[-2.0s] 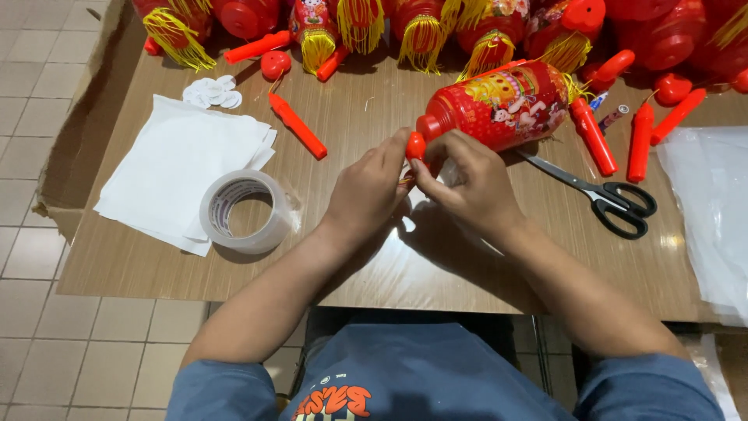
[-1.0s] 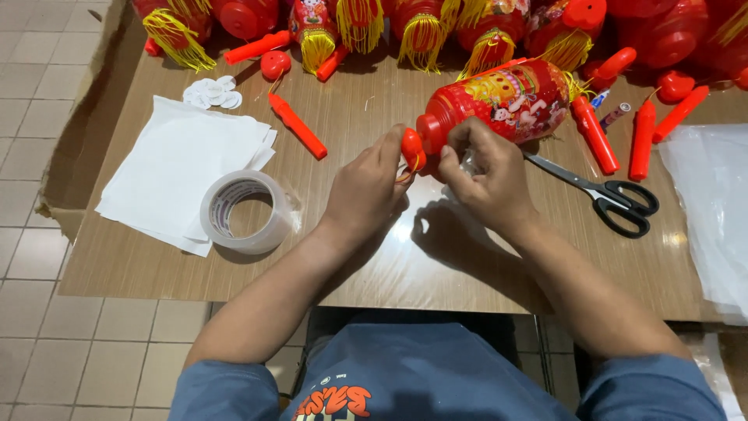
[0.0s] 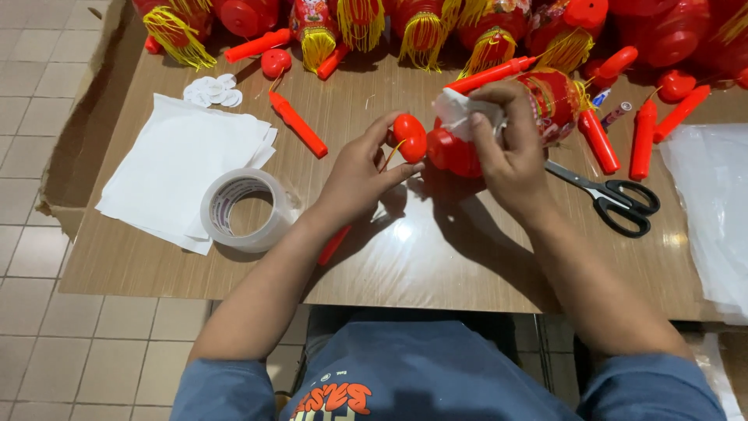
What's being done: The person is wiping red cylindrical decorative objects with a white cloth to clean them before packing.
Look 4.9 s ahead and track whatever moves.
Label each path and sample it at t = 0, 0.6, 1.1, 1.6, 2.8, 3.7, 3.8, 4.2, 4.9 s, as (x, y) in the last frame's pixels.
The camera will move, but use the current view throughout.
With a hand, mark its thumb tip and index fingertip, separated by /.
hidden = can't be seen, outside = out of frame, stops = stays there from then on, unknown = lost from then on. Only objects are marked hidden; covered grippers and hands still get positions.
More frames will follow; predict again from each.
red decorated lantern: (514, 117) (514, 112) (515, 112) (512, 112) (482, 100) (469, 71) (466, 70) (464, 71) (458, 65)
red lantern handle stick: (338, 239) (346, 234) (351, 227) (348, 229) (354, 191) (337, 150) (336, 149) (334, 153) (337, 156)
crumpled white cloth: (463, 113) (414, 128) (418, 128) (424, 125) (441, 160) (378, 158) (373, 158) (354, 157) hidden
left hand: (414, 170)/(401, 115) (417, 163)/(402, 113) (408, 140)/(398, 119) (419, 155)/(407, 126) (401, 98)/(371, 47) (423, 38)/outside (418, 38)/outside (417, 42)/outside (426, 46)/outside
right hand: (479, 117)/(474, 99) (432, 150)/(416, 137) (438, 150)/(419, 141) (450, 138)/(429, 129) (450, 159)/(437, 149) (359, 73)/(355, 74) (361, 87)/(358, 91) (371, 155)/(350, 162) (387, 96)/(382, 91)

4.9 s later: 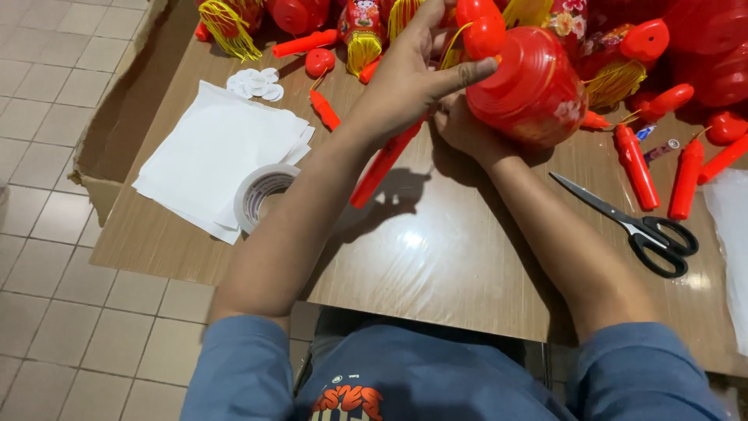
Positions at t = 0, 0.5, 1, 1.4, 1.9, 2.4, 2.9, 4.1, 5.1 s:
red decorated lantern: (526, 87) (527, 88) (536, 103) (559, 119) (585, 135) (565, 130) (544, 127) (558, 127) (558, 127)
red lantern handle stick: (386, 163) (389, 157) (396, 158) (398, 164) (403, 188) (420, 200) (434, 207) stops
crumpled white cloth: hidden hidden (409, 202) (505, 317) (530, 198) (558, 223) (437, 168) (471, 187) (466, 185)
left hand: (496, 65)/(489, 2) (497, 54)/outside (497, 55)/(495, 39) (502, 62)/(498, 44) (495, 90)/(480, 41) (441, 81)/(424, 69) (405, 102)/(395, 113) (408, 104)/(394, 103) (403, 104)/(397, 109)
right hand: (430, 106)/(426, 100) (442, 102)/(442, 113) (424, 198)/(402, 202) (512, 303)/(493, 313) (550, 199)/(541, 192) (579, 225)/(569, 213) (445, 186)/(434, 160) (476, 187)/(477, 175) (460, 192)/(457, 182)

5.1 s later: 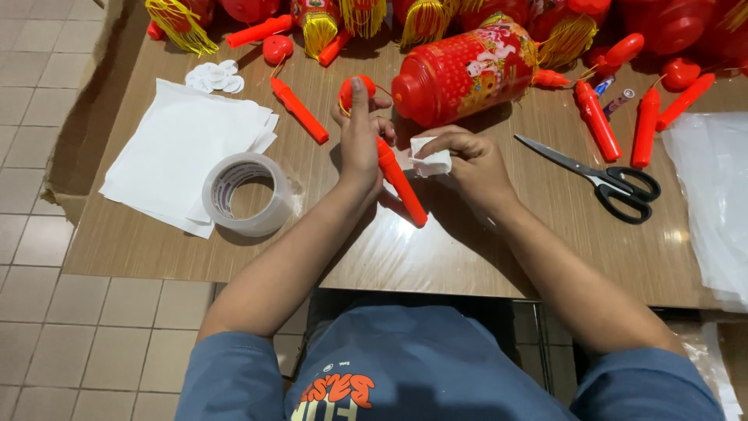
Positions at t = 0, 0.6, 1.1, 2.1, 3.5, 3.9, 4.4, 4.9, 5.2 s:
red lantern handle stick: (399, 180) (399, 178) (397, 177) (424, 131) (406, 132) (400, 129) (407, 130) (389, 121) (398, 128)
crumpled white cloth: (428, 157) (423, 150) (407, 167) (417, 154) (442, 137) (412, 165) (420, 161) (411, 175) (416, 164)
left hand: (355, 82)/(355, 90) (344, 91)/(365, 107) (323, 94)/(376, 109) (420, 102)/(422, 102) (400, 103)/(412, 81) (393, 98)/(405, 77) (402, 102)/(399, 82) (377, 93)/(377, 77) (388, 95)/(402, 78)
right hand: (423, 165)/(418, 155) (417, 151)/(410, 132) (404, 175)/(391, 155) (418, 148)/(430, 134) (441, 135)/(446, 123) (415, 174)/(409, 166) (422, 168)/(413, 157) (411, 182)/(403, 172) (416, 167)/(413, 158)

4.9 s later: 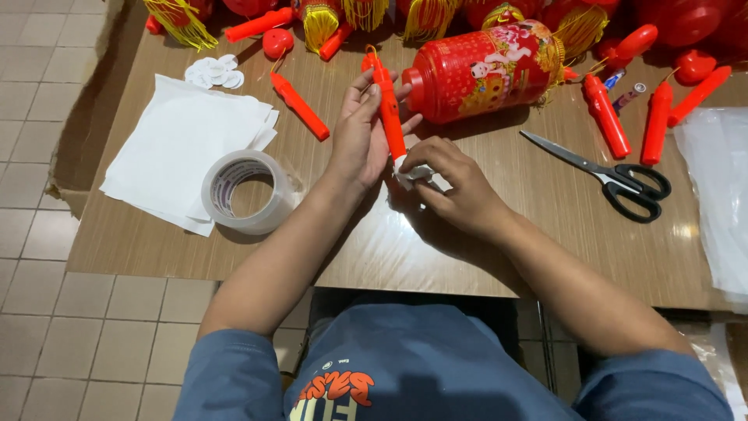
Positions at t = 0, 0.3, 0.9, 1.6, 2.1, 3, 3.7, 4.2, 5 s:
red lantern handle stick: (390, 117) (400, 124) (413, 150) (405, 139) (394, 140) (408, 142) (413, 133) (422, 151) (428, 143)
crumpled white cloth: (413, 173) (418, 162) (437, 142) (419, 159) (410, 169) (422, 157) (423, 153) (452, 142) (468, 130)
left hand: (379, 89)/(378, 72) (390, 91)/(404, 73) (426, 99)/(449, 97) (394, 86)/(412, 102) (403, 89)/(422, 103) (407, 88)/(441, 101) (414, 87)/(435, 91) (423, 115)/(449, 100) (442, 145)/(440, 119)
right hand: (413, 180)/(405, 170) (418, 165)/(415, 156) (430, 146)/(433, 129) (422, 164)/(417, 146) (411, 176)/(409, 162) (422, 157)/(428, 145) (422, 163)/(421, 144) (446, 144)/(452, 131) (456, 131)/(459, 119)

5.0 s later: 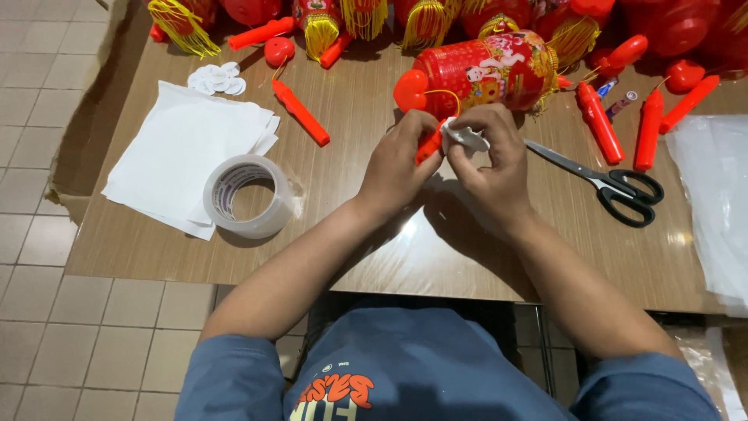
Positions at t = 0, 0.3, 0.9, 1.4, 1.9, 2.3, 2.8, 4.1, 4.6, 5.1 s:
red decorated lantern: (482, 76) (482, 76) (482, 76) (482, 76) (482, 76) (482, 76) (482, 76) (472, 64) (474, 77) (469, 70)
red lantern handle stick: (425, 149) (436, 138) (423, 139) (420, 148) (424, 133) (423, 131) (417, 146) (391, 132) (405, 149) (421, 128)
crumpled white cloth: (464, 136) (469, 130) (462, 121) (451, 122) (451, 121) (454, 119) (453, 123) (424, 150) (418, 161) (424, 144)
left hand: (439, 150)/(437, 125) (432, 145)/(436, 138) (443, 138)/(438, 119) (448, 144)/(438, 115) (438, 127)/(442, 113) (441, 129)/(443, 117) (442, 134)/(428, 117) (392, 95)/(394, 98) (415, 112)/(415, 99) (406, 126)/(399, 98)
right hand: (452, 137)/(455, 125) (455, 132)/(457, 120) (458, 124)/(468, 109) (453, 127)/(465, 114) (454, 125)/(469, 114) (455, 123)/(470, 113) (450, 126)/(465, 116) (429, 162)/(439, 154) (412, 168)/(410, 150) (425, 156)/(427, 137)

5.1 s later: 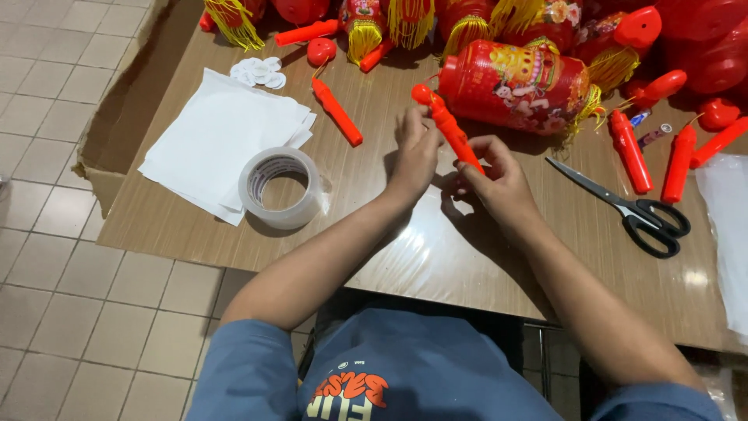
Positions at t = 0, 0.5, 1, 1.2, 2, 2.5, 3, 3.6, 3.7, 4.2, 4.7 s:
red decorated lantern: (514, 88) (515, 83) (511, 102) (513, 103) (516, 123) (522, 129) (523, 125) (527, 113) stops
red lantern handle stick: (457, 139) (481, 145) (496, 129) (497, 133) (489, 126) (475, 137) (461, 134) (468, 140) (469, 141) (474, 141) (475, 142)
crumpled white cloth: (459, 155) (468, 139) (481, 128) (480, 135) (466, 136) (454, 136) (433, 110) (441, 108) (440, 108) (449, 103) (446, 109)
left hand: (443, 135)/(438, 108) (472, 145)/(475, 131) (478, 145)/(485, 125) (478, 151)/(485, 132) (475, 149)/(475, 122) (481, 140)/(466, 119) (456, 117)/(438, 101) (456, 112)/(452, 101) (453, 110)/(450, 102) (454, 111)/(454, 98) (460, 118)/(458, 104)
right hand: (458, 166)/(461, 149) (470, 150)/(482, 135) (496, 135)/(498, 125) (497, 132)/(497, 125) (467, 160)/(483, 113) (459, 183)/(489, 115) (467, 159)/(454, 128) (463, 156)/(469, 131) (461, 156)/(467, 133) (466, 155)/(470, 135) (472, 150)/(472, 138)

